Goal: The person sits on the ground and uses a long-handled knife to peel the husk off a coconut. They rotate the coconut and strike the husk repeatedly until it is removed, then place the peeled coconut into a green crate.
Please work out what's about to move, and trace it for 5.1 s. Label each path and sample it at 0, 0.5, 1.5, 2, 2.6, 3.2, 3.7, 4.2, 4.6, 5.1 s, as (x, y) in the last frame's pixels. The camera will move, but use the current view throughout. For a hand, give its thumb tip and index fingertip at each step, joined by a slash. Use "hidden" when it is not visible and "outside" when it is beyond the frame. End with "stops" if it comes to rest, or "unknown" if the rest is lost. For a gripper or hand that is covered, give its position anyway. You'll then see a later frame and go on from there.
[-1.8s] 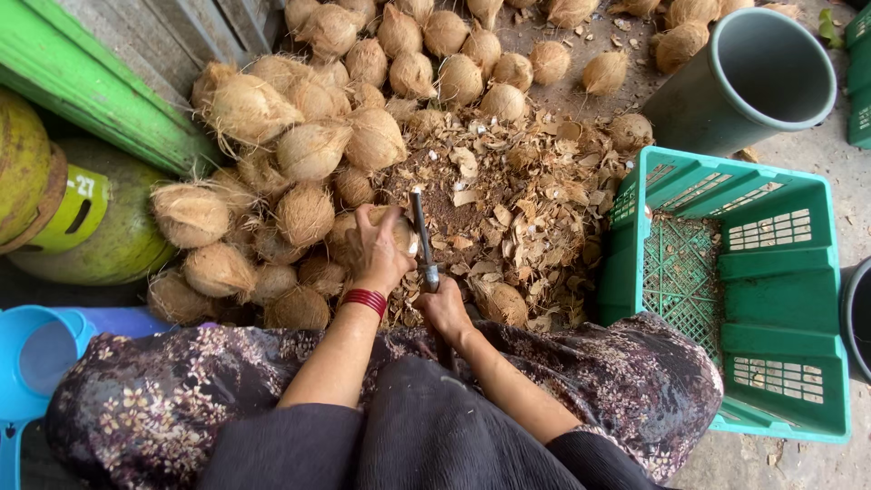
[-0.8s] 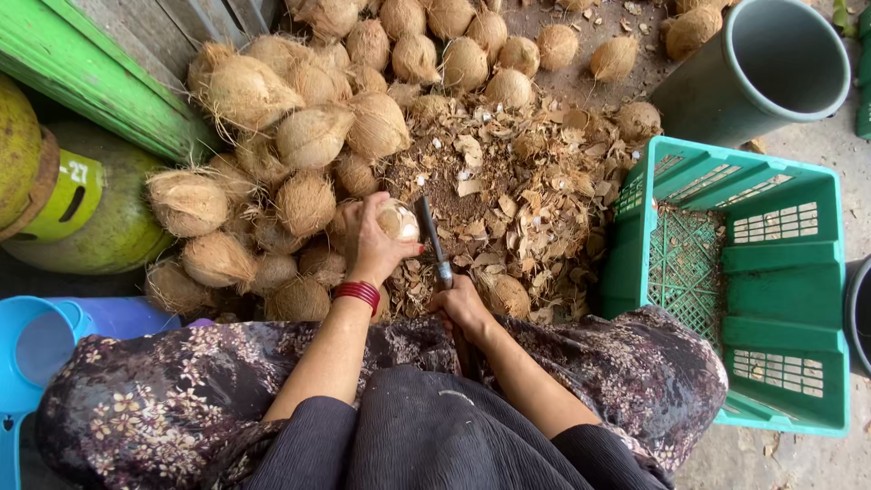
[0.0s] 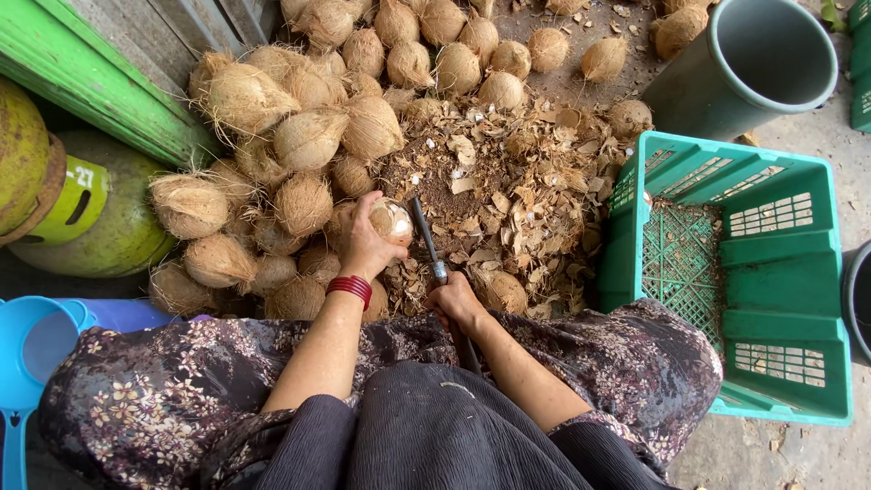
partly shelled coconut: (386, 223) (385, 225) (386, 227) (388, 230) (391, 234) (404, 226) (392, 218) (384, 219) (394, 226) (397, 229)
long-handled knife: (438, 269) (437, 270) (437, 259) (431, 264) (438, 265) (453, 249) (454, 257) (444, 266) (441, 256) (436, 262)
left hand: (405, 258)/(378, 195) (404, 258)/(374, 196) (396, 258)/(387, 202) (403, 260)/(392, 205) (403, 259)/(395, 201) (409, 256)/(413, 202) (414, 246)/(389, 189) (400, 248)/(375, 191) (408, 251)/(389, 195) (408, 258)/(397, 205)
right hand: (429, 300)/(431, 296) (426, 302)/(427, 298) (426, 291)/(431, 285) (421, 290)/(423, 288) (426, 290)/(426, 286) (438, 282)/(442, 277) (443, 286)/(447, 284) (436, 295)/(438, 288) (430, 286)/(433, 281) (422, 287)/(426, 283)

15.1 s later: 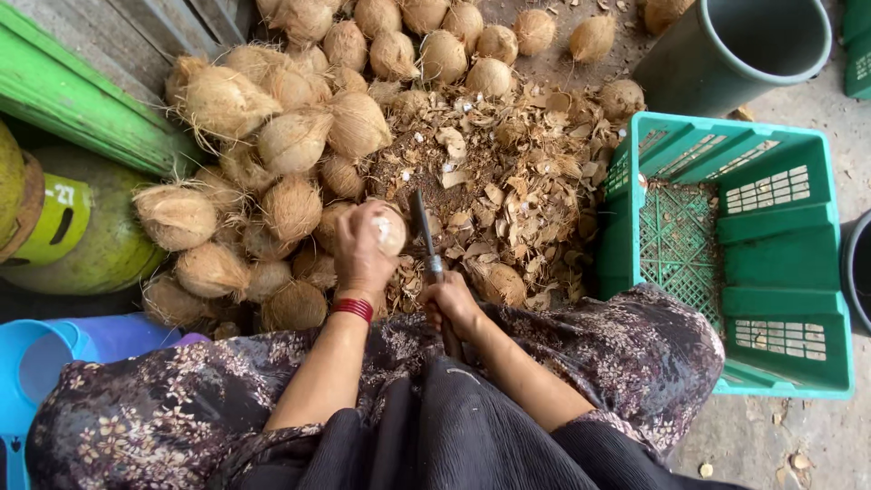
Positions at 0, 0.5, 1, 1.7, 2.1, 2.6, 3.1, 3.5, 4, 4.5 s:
partly shelled coconut: (381, 229) (396, 233) (393, 230) (399, 228) (378, 225) (389, 220) (394, 225) (389, 220) (387, 222) (388, 227)
long-handled knife: (434, 265) (446, 257) (445, 263) (444, 265) (447, 252) (437, 254) (434, 258) (434, 264) stops
left hand: (400, 254)/(378, 204) (407, 262)/(395, 207) (412, 258)/(393, 200) (404, 254)/(402, 204) (404, 252)/(378, 197) (410, 254)/(384, 196) (417, 252)/(389, 190) (415, 249)/(386, 191) (409, 256)/(376, 185) (409, 270)/(389, 199)
right hand: (424, 300)/(431, 296) (434, 287)/(436, 280) (438, 293)/(440, 283) (430, 284)/(435, 277) (438, 281)/(440, 275) (428, 286)/(435, 279) (426, 290)/(428, 280) (424, 288)/(425, 283) (425, 293)/(428, 286) (426, 294)/(429, 289)

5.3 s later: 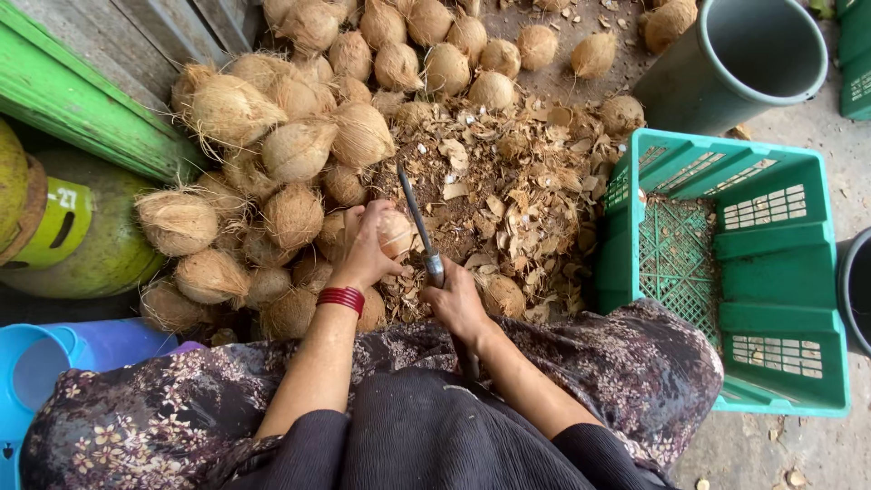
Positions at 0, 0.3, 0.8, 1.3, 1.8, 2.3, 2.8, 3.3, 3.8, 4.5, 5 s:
left hand: (407, 271)/(389, 206) (394, 272)/(390, 212) (400, 269)/(391, 214) (412, 260)/(387, 201) (385, 255)/(405, 202) (396, 252)/(402, 203) (414, 249)/(387, 194) (408, 257)/(398, 203) (414, 257)/(390, 196) (403, 256)/(391, 200) (395, 259)/(390, 198)
right hand: (430, 294)/(429, 286) (429, 292)/(428, 286) (422, 303)/(426, 296) (419, 299)/(422, 289) (416, 292)/(423, 288) (421, 300)/(430, 299) (425, 298)/(431, 294) (415, 296)/(424, 294) (428, 275)/(432, 273) (420, 294)/(422, 294) (423, 294)/(429, 294)

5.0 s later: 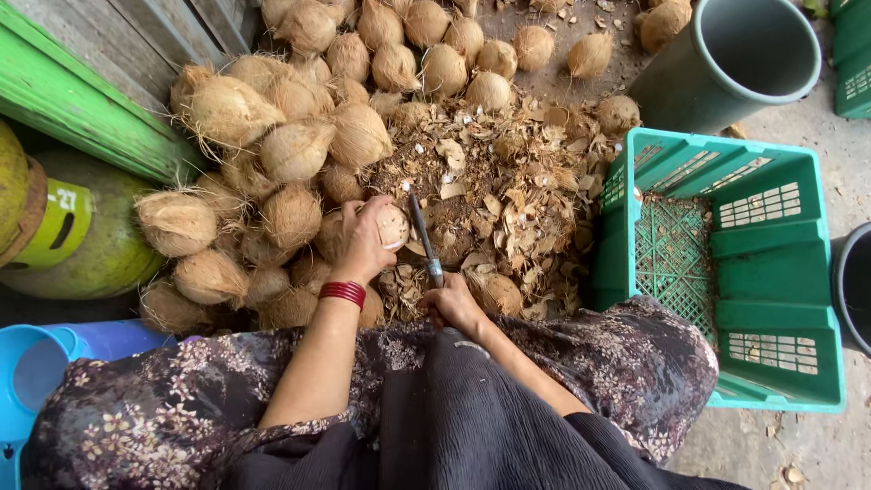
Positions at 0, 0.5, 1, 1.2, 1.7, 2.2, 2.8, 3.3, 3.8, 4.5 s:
left hand: (394, 263)/(388, 203) (381, 255)/(393, 200) (393, 250)/(387, 199) (387, 258)/(396, 202) (384, 254)/(400, 211) (383, 260)/(395, 211) (390, 265)/(392, 214) (404, 256)/(374, 205) (394, 270)/(364, 203) (388, 263)/(389, 201)

